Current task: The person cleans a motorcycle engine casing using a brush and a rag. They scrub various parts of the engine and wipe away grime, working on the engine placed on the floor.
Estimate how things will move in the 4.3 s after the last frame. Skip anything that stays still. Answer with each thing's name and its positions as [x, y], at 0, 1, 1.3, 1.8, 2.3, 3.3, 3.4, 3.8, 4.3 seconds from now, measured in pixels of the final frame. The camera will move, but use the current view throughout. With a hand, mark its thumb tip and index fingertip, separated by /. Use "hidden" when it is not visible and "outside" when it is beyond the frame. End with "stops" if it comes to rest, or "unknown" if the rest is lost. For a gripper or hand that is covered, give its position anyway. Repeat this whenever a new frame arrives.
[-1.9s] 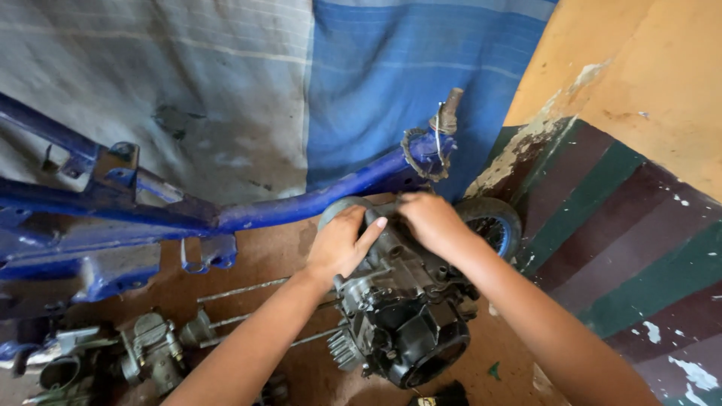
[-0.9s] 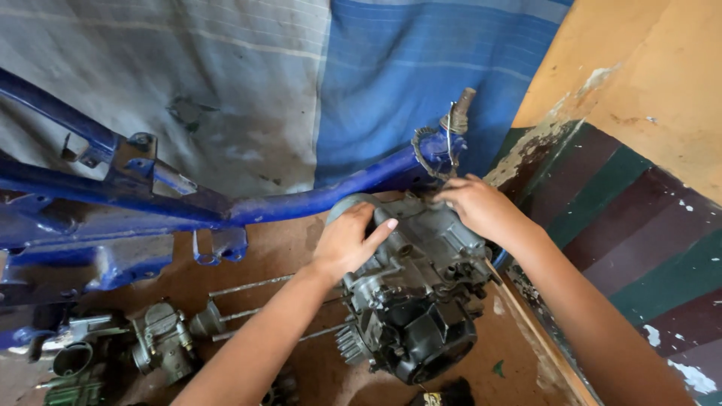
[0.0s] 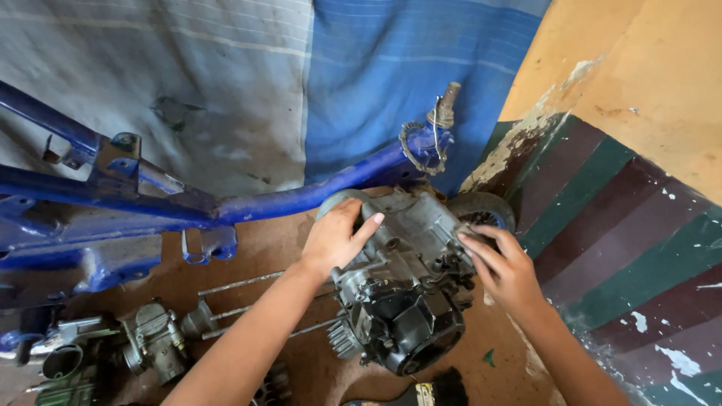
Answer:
dirty grey rag: [478, 240] [460, 250] [459, 244] [436, 243] [423, 203] [395, 209] [406, 217] [416, 212] [407, 206]
right hand: [475, 250]/[463, 237] [464, 258]/[452, 243] [467, 247]/[452, 228] [431, 256]/[428, 256] [440, 235]/[423, 213] [410, 219]/[405, 214] [424, 227]/[415, 221] [425, 218]/[413, 203] [419, 220]/[415, 215]

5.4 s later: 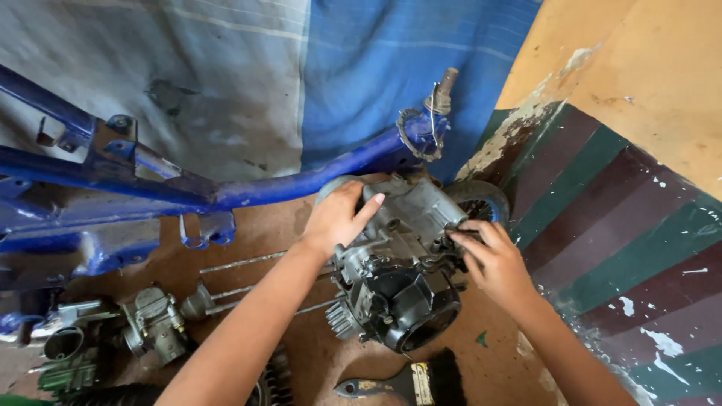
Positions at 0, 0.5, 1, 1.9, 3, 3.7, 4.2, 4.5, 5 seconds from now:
dirty grey rag: [465, 238] [474, 241] [488, 228] [480, 218] [470, 202] [457, 191] [450, 191] [480, 227] [463, 242]
right hand: [466, 247]/[452, 236] [461, 238]/[458, 232] [481, 228]/[485, 217] [465, 218]/[464, 207] [457, 202]/[453, 193] [450, 191]/[443, 184] [442, 192]/[435, 181] [473, 226]/[469, 212] [474, 264]/[467, 250]

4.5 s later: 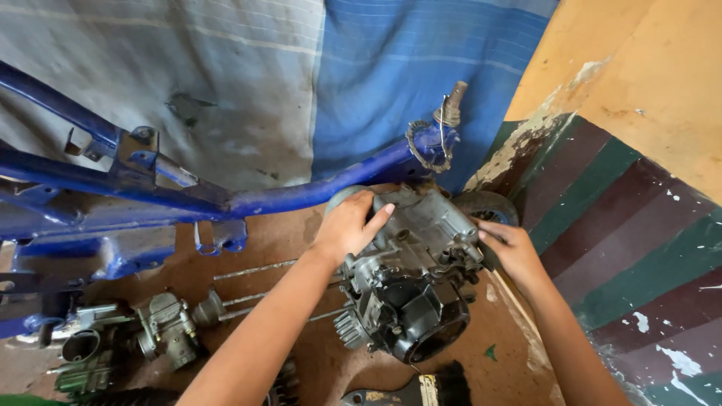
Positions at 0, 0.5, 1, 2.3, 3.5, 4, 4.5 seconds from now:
dirty grey rag: [489, 239] [471, 253] [482, 265] [463, 277] [472, 299] stops
right hand: [481, 238]/[477, 223] [482, 276]/[475, 261] [472, 264]/[475, 254] [468, 280]/[466, 272] [476, 290]/[480, 276] [461, 297]/[465, 285] [481, 302]/[481, 288]

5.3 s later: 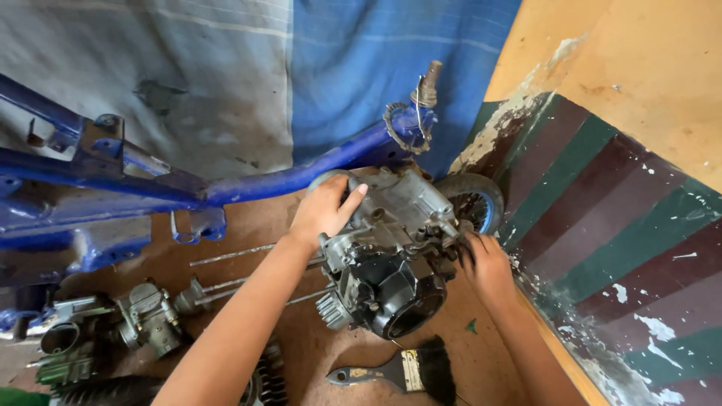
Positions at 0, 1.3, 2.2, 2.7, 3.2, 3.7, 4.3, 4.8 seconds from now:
dirty grey rag: [463, 247] [459, 266] [454, 268] [456, 267] [460, 265] [470, 257] [462, 229] [465, 229]
right hand: [461, 250]/[463, 236] [453, 270]/[454, 259] [458, 271]/[454, 267] [459, 267]/[458, 258] [467, 272]/[460, 265] [475, 257]/[468, 245] [460, 228]/[454, 215] [461, 223]/[453, 210]

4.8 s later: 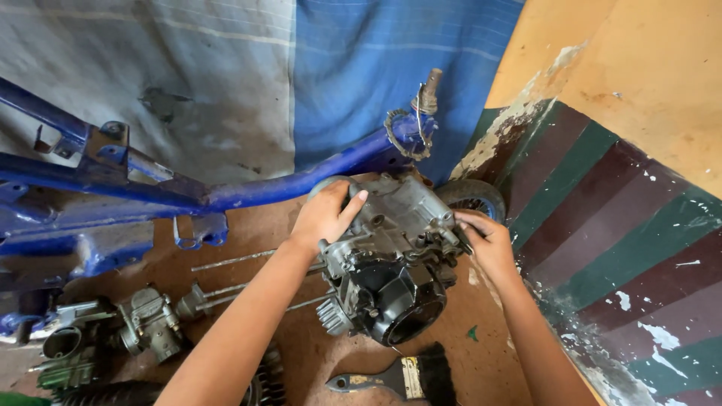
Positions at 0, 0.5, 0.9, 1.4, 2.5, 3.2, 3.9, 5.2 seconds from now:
dirty grey rag: [464, 233] [447, 195] [452, 208] [435, 190] [398, 198] [392, 194] [395, 192] [373, 176]
left hand: [365, 193]/[350, 200] [367, 192]/[350, 203] [367, 193]/[350, 203] [363, 192]/[348, 201] [363, 193]/[355, 186] [365, 193]/[360, 184] [365, 190]/[360, 182] [366, 190]/[361, 178]
right hand: [460, 228]/[453, 215] [454, 202]/[449, 186] [455, 218]/[446, 205] [440, 194]/[429, 182] [406, 214]/[395, 206] [398, 206]/[380, 201] [407, 208]/[401, 209] [385, 170]/[385, 176]

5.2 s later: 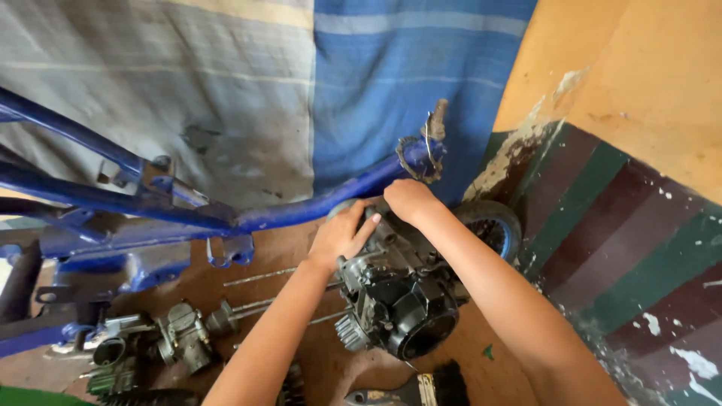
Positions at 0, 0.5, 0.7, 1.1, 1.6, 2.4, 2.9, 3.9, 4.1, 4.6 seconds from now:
dirty grey rag: [384, 204] [443, 288] [449, 292] [468, 282] [477, 307] outside stops
black-bristled paintbrush: [420, 390] [420, 390] [420, 390] [420, 390] [420, 390] [415, 390] [420, 396] [525, 304] [458, 265] [495, 237]
left hand: [377, 217]/[373, 206] [374, 236]/[367, 211] [343, 265]/[346, 235] [343, 269]/[351, 241] [364, 281]/[373, 259] [361, 368]/[372, 353] outside/[387, 396] [401, 309]/[398, 273] [390, 271]/[382, 244] [383, 274]/[371, 251]
right hand: [396, 198]/[396, 203] [457, 277]/[432, 274] [454, 305]/[441, 288] [463, 284]/[454, 243] [469, 302]/[460, 277] [420, 401]/[398, 377] outside/[405, 384] [475, 301]/[483, 282] [421, 279]/[425, 260] [461, 246]/[463, 226]

